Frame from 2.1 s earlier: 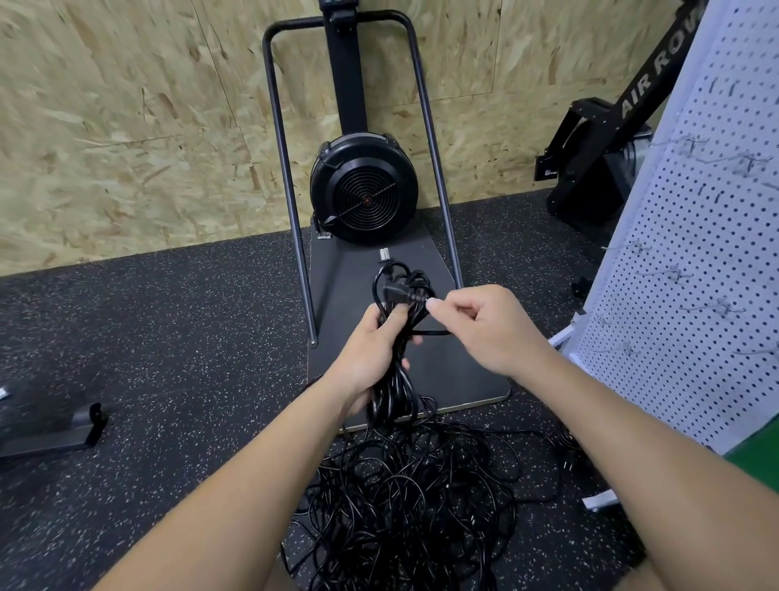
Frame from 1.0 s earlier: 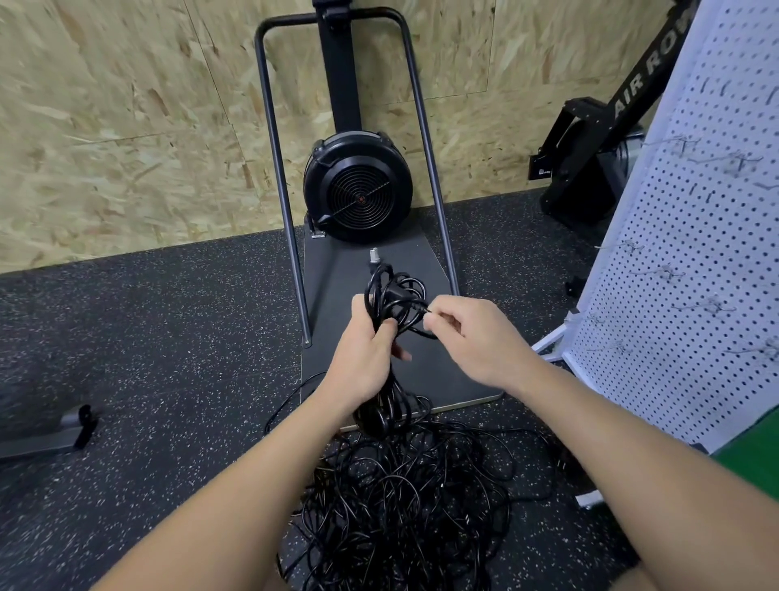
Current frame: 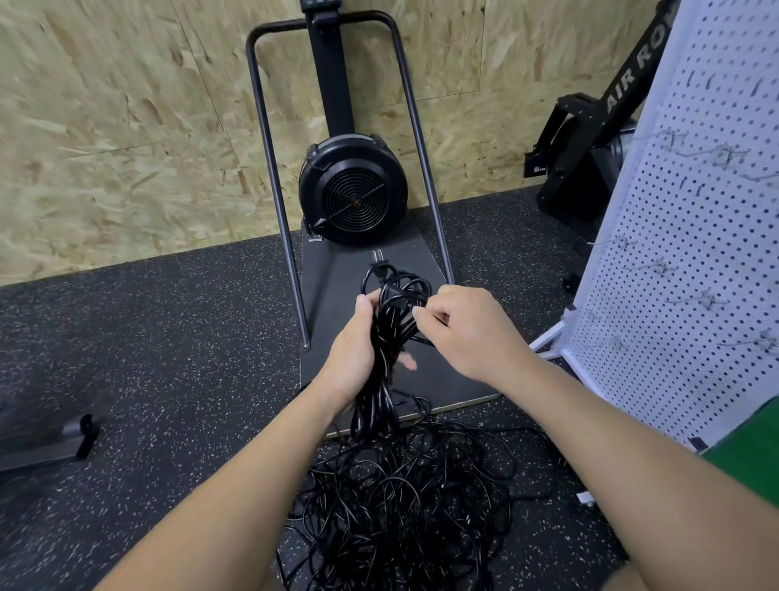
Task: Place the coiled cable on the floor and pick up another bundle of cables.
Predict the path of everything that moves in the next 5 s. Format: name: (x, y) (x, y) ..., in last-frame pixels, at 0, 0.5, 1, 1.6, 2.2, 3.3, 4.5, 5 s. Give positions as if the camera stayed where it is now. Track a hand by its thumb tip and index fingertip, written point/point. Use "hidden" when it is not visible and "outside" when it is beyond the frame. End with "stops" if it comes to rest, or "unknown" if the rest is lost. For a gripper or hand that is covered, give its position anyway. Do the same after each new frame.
coiled black power cable: (387, 347) (386, 344) (390, 351) (399, 354) (411, 367) (425, 392) (428, 343) (445, 340)
left hand: (366, 290)/(404, 294) (380, 295)/(406, 301) (403, 312)/(418, 307) (406, 319)/(413, 289) (438, 336)/(433, 295) (450, 400)/(447, 373) (454, 382)/(437, 352) (466, 369)/(454, 365)
right hand: (419, 309)/(455, 335) (426, 299)/(451, 331) (414, 309)/(417, 291) (425, 302)/(417, 296) (451, 318)/(449, 295) (488, 249)/(493, 256) (419, 300)/(429, 286) (437, 290)/(444, 281)

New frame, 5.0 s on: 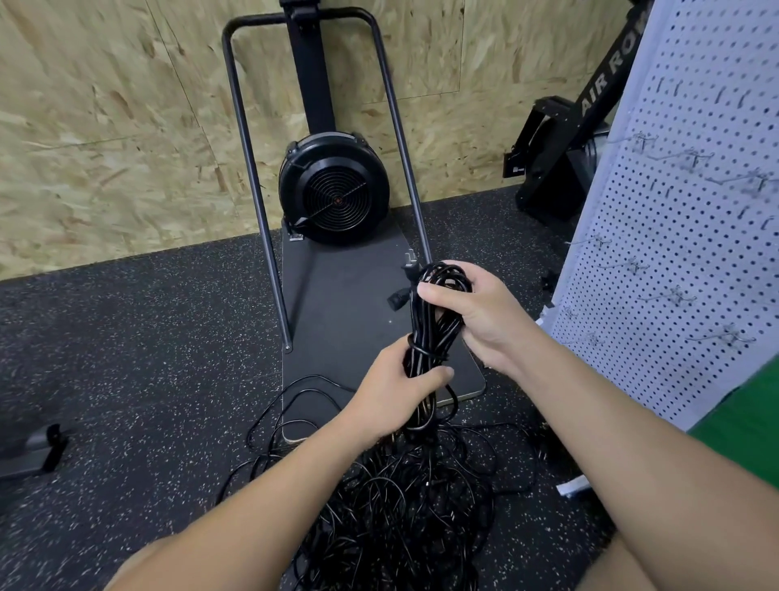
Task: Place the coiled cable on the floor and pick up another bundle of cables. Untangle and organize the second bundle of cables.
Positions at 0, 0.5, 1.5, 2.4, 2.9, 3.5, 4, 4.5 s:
coiled black power cable: (430, 341) (584, 296) (569, 348) (561, 422) stops
tangled bundle of black cables: (389, 502) (389, 502) (389, 502) (373, 489) (396, 489) (378, 550) (369, 552) (367, 539)
left hand: (450, 368)/(438, 365) (542, 383)/(541, 369) (546, 416)/(544, 405) (464, 441)/(461, 437) (416, 406)/(404, 412) (391, 383)/(388, 381) (406, 367)/(404, 393) (316, 297)/(340, 310)
right hand: (421, 291)/(427, 281) (527, 344)/(517, 349) (564, 396)/(579, 398) (514, 430)/(514, 407) (469, 415)/(477, 422) (421, 293)/(412, 313) (400, 288)/(392, 300) (376, 406)/(373, 422)

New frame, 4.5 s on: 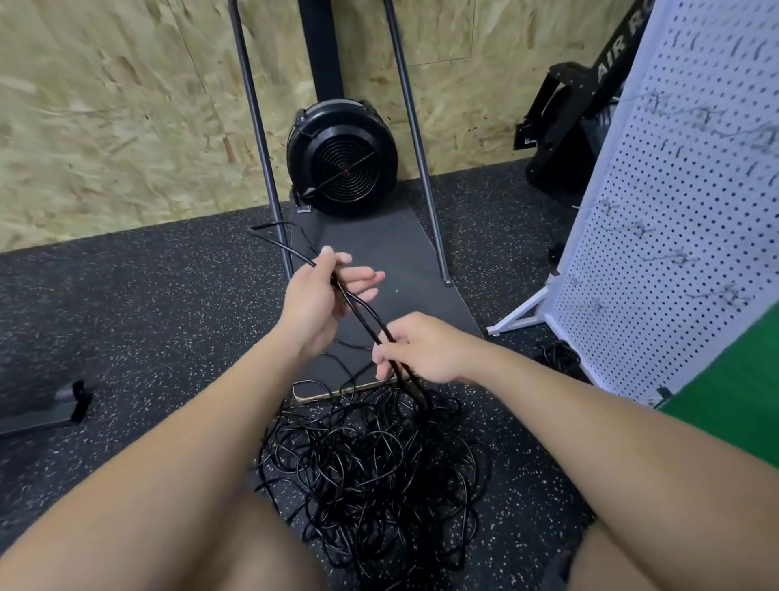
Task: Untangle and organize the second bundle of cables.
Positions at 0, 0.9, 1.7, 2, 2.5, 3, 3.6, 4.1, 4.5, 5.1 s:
tangled bundle of black cables: (375, 465) (376, 479) (363, 473) (360, 469) (374, 469) (370, 461) (374, 464) (375, 471) (371, 482) (376, 470)
left hand: (328, 249)/(350, 263) (408, 344)/(411, 347) (350, 255)/(365, 266) (382, 303)/(383, 303) (374, 307)/(381, 310) (355, 223)/(358, 227) (335, 207)/(336, 215) (296, 243)/(303, 238) (395, 311)/(397, 305) (367, 265)/(376, 274)
right hand: (384, 351)/(381, 366) (408, 237)/(399, 253) (363, 316)/(364, 325) (391, 247)/(387, 256) (398, 261)/(400, 269) (371, 358)/(367, 324) (350, 360)/(347, 335) (401, 254)/(396, 268) (416, 220)/(411, 228) (374, 315)/(365, 319)

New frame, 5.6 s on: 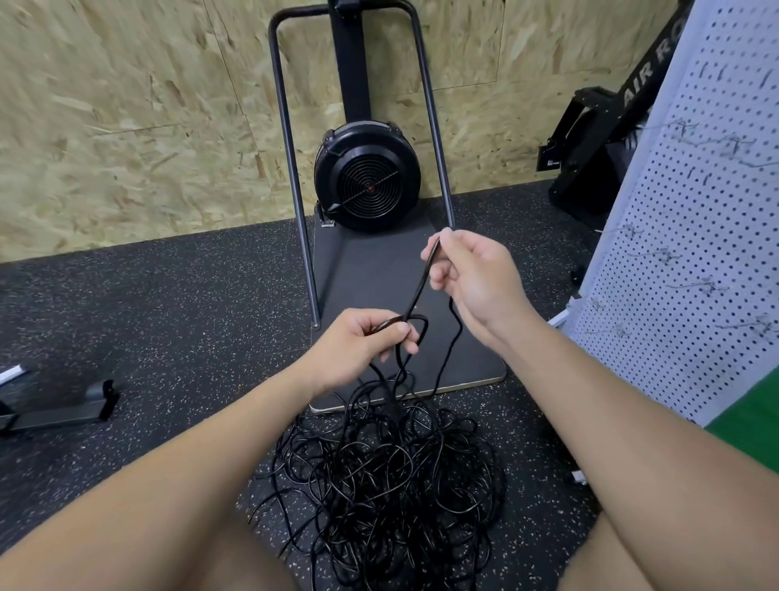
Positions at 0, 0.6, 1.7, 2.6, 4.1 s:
tangled bundle of black cables: (392, 481) (393, 480) (397, 480) (402, 487) (411, 480)
left hand: (401, 325)/(409, 338) (379, 270)/(390, 277) (394, 221)/(391, 244) (402, 265)/(407, 274) (437, 253)/(437, 272)
right hand: (444, 235)/(429, 252) (385, 329)/(378, 323) (401, 325)/(383, 304) (429, 290)/(423, 281) (399, 308)/(393, 327)

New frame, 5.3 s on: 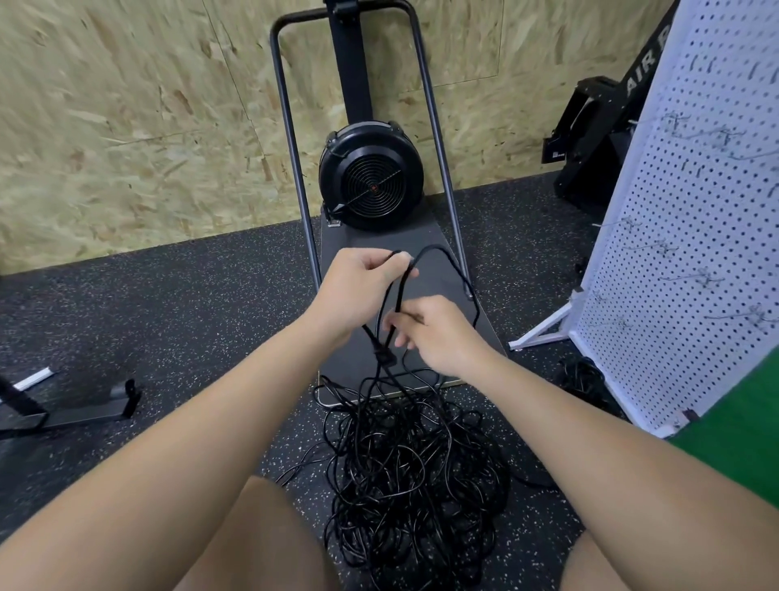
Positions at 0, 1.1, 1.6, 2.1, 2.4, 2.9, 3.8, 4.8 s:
tangled bundle of black cables: (414, 469) (411, 471) (405, 468) (406, 470) (404, 471) (405, 474) (403, 479) (401, 485)
left hand: (407, 250)/(415, 270) (381, 269)/(394, 280) (386, 351)/(392, 345) (388, 353)/(364, 370) (356, 362)/(368, 348) (390, 333)/(390, 342) (398, 349)/(388, 332) (276, 374)/(250, 381)
right hand: (395, 316)/(389, 335) (390, 321)/(387, 343) (439, 235)/(419, 260) (425, 265)/(409, 285) (402, 283)/(394, 302) (405, 314)/(405, 327) (401, 310)/(400, 330) (459, 288)/(469, 297)

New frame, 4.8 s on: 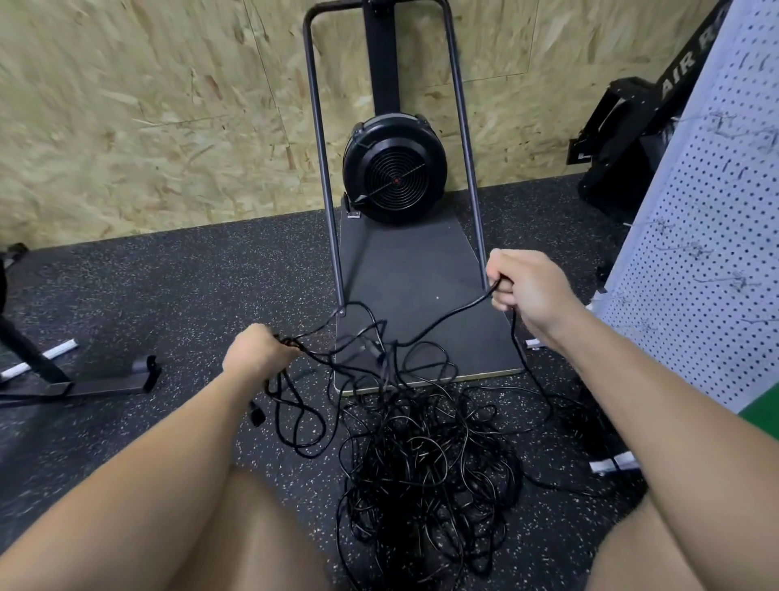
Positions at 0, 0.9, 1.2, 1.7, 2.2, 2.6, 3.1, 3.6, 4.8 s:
tangled bundle of black cables: (424, 465) (424, 465) (425, 465) (427, 462) (427, 460) (426, 460) (434, 464) (438, 461) (433, 440)
left hand: (302, 353)/(276, 358) (411, 298)/(420, 295) (387, 272)/(399, 276) (419, 316)/(422, 314) (392, 274)/(402, 268) (433, 356)/(442, 349) (466, 305)/(465, 319) (433, 262)/(439, 283) (465, 303)/(476, 322)
right hand: (494, 275)/(505, 284) (436, 270)/(428, 299) (411, 319)/(416, 342) (465, 255)/(450, 280) (407, 351)/(403, 355) (469, 242)/(457, 253) (472, 258)/(467, 269) (492, 267)/(482, 283) (483, 248)/(502, 244)

